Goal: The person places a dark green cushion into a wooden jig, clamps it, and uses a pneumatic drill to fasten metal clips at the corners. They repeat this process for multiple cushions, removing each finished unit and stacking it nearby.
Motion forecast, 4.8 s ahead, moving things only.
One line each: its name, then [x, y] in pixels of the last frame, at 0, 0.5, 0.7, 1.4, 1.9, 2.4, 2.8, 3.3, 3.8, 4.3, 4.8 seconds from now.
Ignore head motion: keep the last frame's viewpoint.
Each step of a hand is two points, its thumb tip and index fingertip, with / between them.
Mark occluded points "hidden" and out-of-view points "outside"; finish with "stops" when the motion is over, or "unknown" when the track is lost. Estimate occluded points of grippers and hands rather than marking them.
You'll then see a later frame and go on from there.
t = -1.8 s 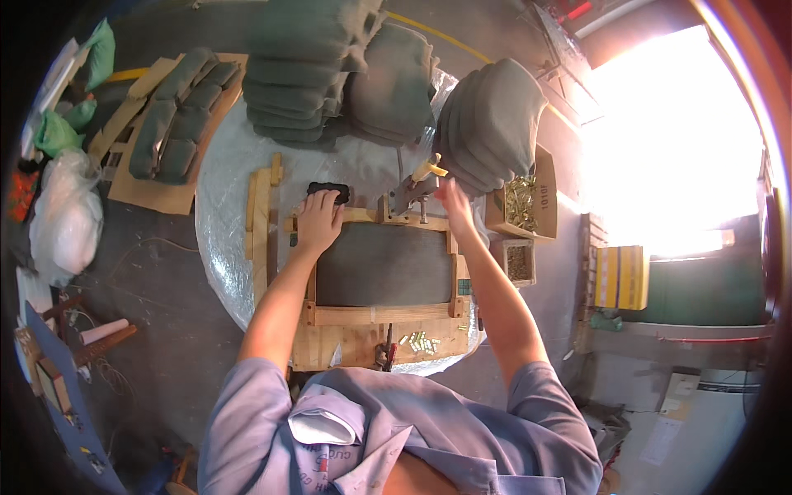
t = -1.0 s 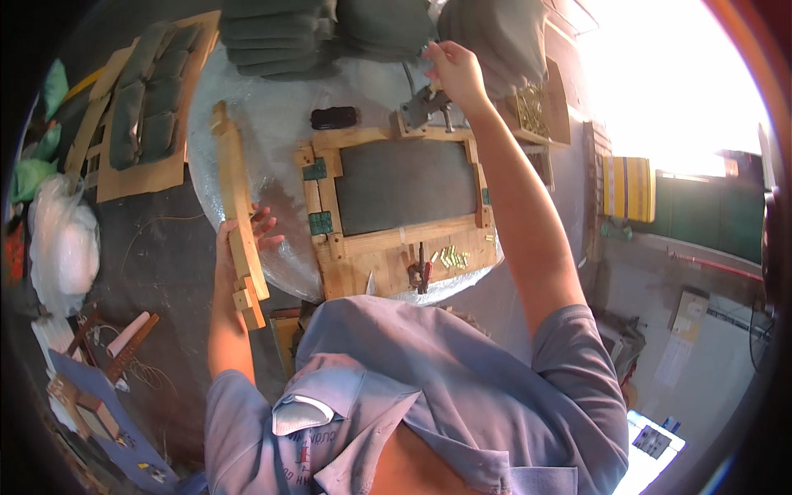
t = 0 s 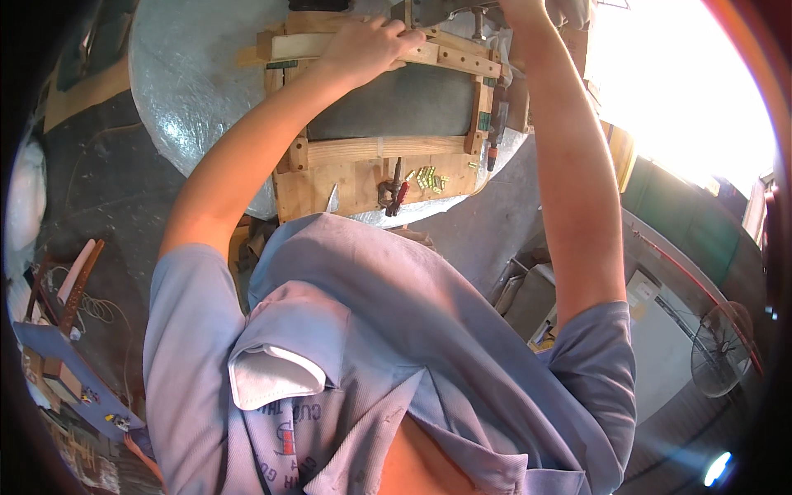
left hand: [397, 60]/[409, 34] [406, 60]/[424, 36] [415, 62]/[434, 38] [418, 66]/[439, 46] [421, 70]/[440, 50] [418, 65]/[427, 43] [417, 73]/[418, 53] [343, 107]/[337, 79] [401, 194]/[402, 184] [419, 167]/[425, 160] [412, 164]/[414, 156]
right hand: outside outside outside outside outside outside outside [484, 34]/[478, 32] [429, 187]/[440, 176] [429, 177]/[432, 176] [430, 176]/[431, 172]

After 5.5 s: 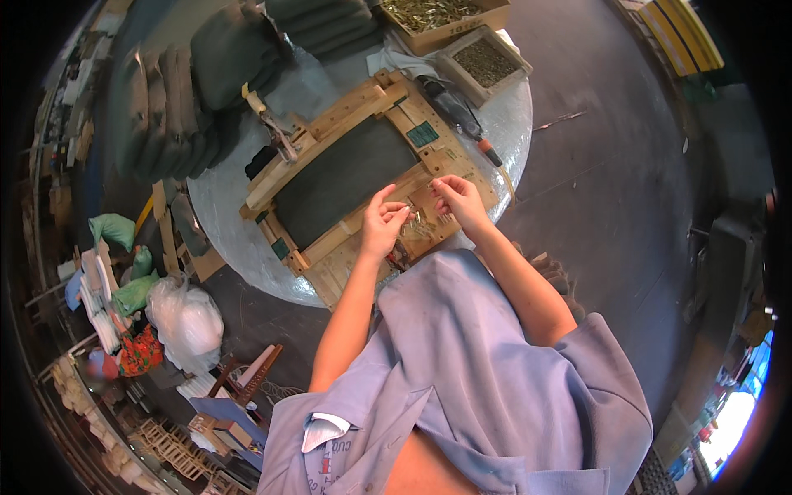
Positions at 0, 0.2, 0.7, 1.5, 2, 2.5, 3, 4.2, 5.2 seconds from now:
pneumatic drill with yellow hose: [457, 113] [457, 113] [457, 113] [457, 113] [457, 113] [457, 113] [457, 113] [457, 113] [484, 136]
small brass metal clip: [432, 184] [417, 161] [387, 125] [381, 116] [381, 116] [381, 116] [381, 116] [388, 117] hidden
small brass metal clip: [410, 214] [393, 217] [396, 210] [395, 208] [414, 209] [387, 192] [317, 213] [279, 212] hidden
left hand: [406, 208]/[394, 185] [393, 217]/[384, 202] [395, 212]/[389, 204] [395, 209]/[389, 201] [412, 209]/[406, 200] [387, 195]/[396, 195] [317, 214]/[318, 219] [284, 211]/[283, 224] [295, 227]/[297, 232]
right hand: [435, 182]/[431, 186] [423, 159]/[419, 162] [393, 125]/[403, 123] [400, 197]/[402, 192] [436, 192]/[435, 193] [398, 188]/[397, 189] [366, 214]/[368, 212] [396, 120]/[403, 117] [488, 158]/[505, 137]

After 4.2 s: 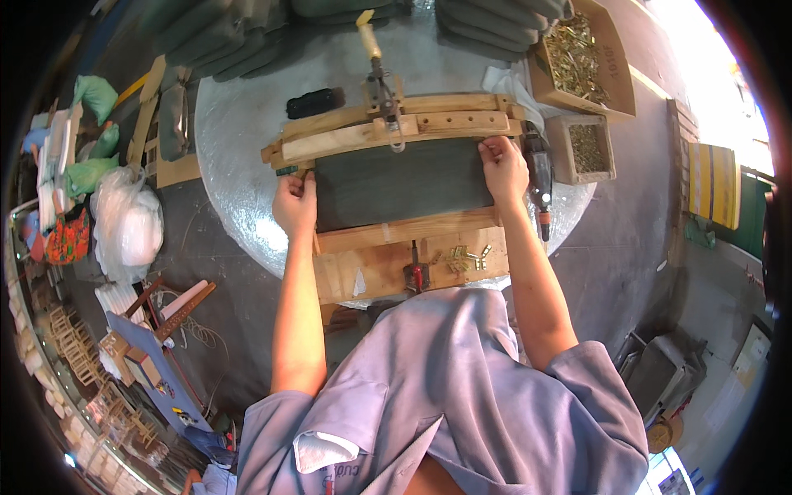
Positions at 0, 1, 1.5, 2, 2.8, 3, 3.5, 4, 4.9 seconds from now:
pneumatic drill with yellow hose: [540, 171] [550, 211] [529, 301] [574, 327] [624, 204] [630, 223] [625, 300] [595, 341] [590, 344]
left hand: [312, 175]/[302, 187] [325, 204]/[322, 209] [526, 252]/[527, 271] [552, 306]/[536, 306] [403, 257]/[403, 262] [393, 250]/[396, 253] [527, 167]/[533, 189] [413, 182]/[469, 195] [436, 194]/[497, 207]
right hand: [483, 147]/[490, 147] [543, 231]/[563, 218] [528, 334]/[549, 322] [578, 326]/[597, 305] [604, 175]/[624, 176] [619, 196]/[637, 199] [623, 294]/[642, 270] [580, 334]/[611, 300] [570, 334]/[602, 299]

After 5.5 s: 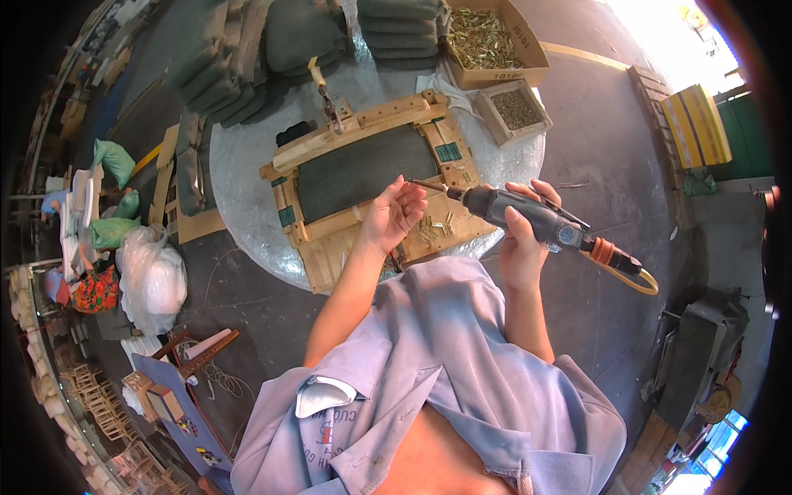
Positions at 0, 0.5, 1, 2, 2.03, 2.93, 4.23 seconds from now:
pneumatic drill with yellow hose: [535, 222] [538, 219] [530, 191] [484, 126] [483, 126] [426, 80] [522, 201]
left hand: [395, 178]/[415, 183] [400, 189]/[407, 188] [402, 201]/[406, 204] [412, 165]/[427, 143] [413, 166]/[428, 143] [407, 145]/[407, 137] [377, 196]/[381, 196]
right hand: [510, 212]/[534, 179] [513, 211]/[533, 181] [512, 185]/[522, 160] [450, 125]/[468, 102] [449, 126]/[468, 103] [406, 99]/[412, 86] [503, 193]/[516, 167]

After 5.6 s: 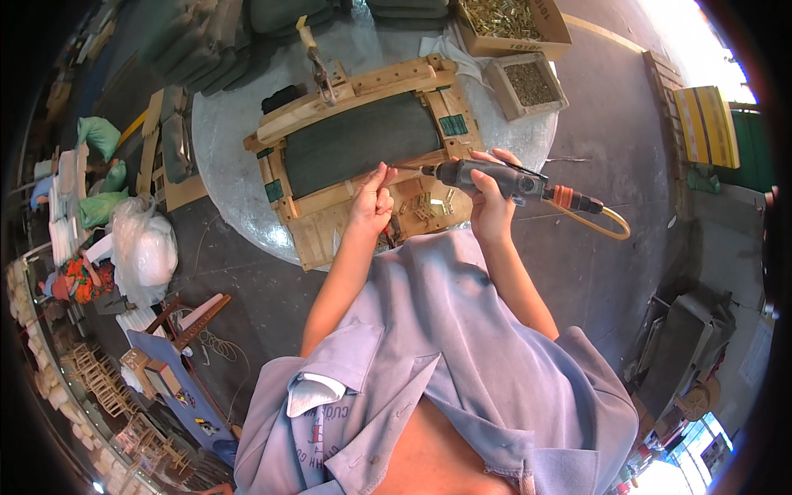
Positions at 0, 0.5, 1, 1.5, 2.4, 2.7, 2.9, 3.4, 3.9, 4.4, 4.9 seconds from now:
pneumatic drill with yellow hose: [505, 182] [506, 177] [511, 127] [497, 98] [499, 87] [480, 177] [457, 196] [413, 208] [379, 195] [380, 184] [353, 164]
left hand: [378, 165]/[382, 171] [384, 159]/[388, 169] [388, 141]/[388, 151] [371, 138]/[375, 150] [316, 154]/[344, 143] [313, 176]/[352, 162] [309, 173]/[350, 161] [321, 192]/[340, 191] [303, 189]/[313, 193] [303, 183]/[310, 191] [287, 181]/[302, 185]
right hand: [476, 174]/[496, 149] [478, 170]/[498, 147] [469, 120]/[492, 98] [458, 95]/[479, 73] [455, 92]/[466, 75] [440, 179]/[462, 137] [413, 203]/[434, 156] [379, 209]/[413, 163] [350, 198]/[378, 153] [354, 184]/[380, 149] [333, 159]/[355, 132]

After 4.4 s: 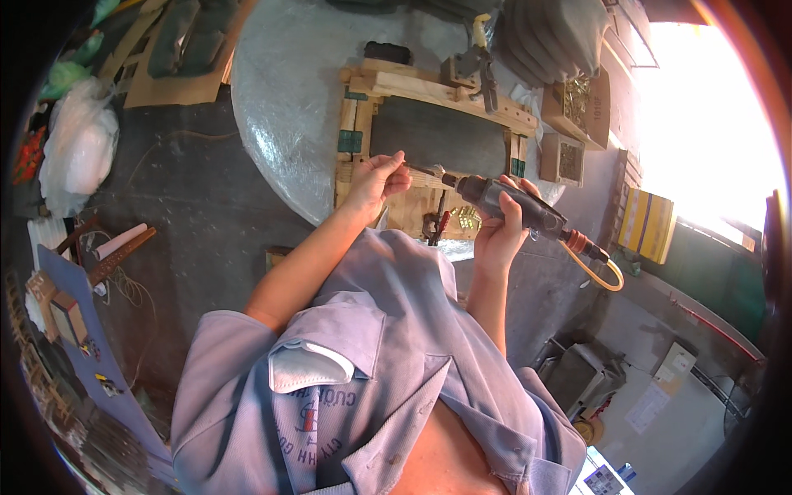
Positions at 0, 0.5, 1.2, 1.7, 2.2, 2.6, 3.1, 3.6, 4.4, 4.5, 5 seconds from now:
pneumatic drill with yellow hose: [522, 208] [498, 178] [456, 119] [446, 103] [441, 125] [441, 120] [444, 76] [467, 130] [474, 219] [476, 221] [483, 213]
left hand: [399, 153]/[399, 163] [377, 141]/[383, 151] [372, 142]/[377, 121] [373, 144]/[378, 123] [375, 146]/[378, 123] [382, 139]/[379, 124] [383, 139]/[379, 126] [364, 122]/[367, 119] [335, 128]/[378, 130] [346, 130]/[380, 133] [363, 153]/[373, 149]
right hand: [507, 198]/[525, 180] [491, 165]/[505, 152] [414, 111]/[443, 91] [401, 103]/[424, 79] [401, 120]/[426, 94] [399, 113]/[420, 90] [396, 86]/[412, 66] [418, 120]/[448, 96] [434, 206]/[474, 178] [435, 205]/[475, 179] [452, 198]/[487, 173]

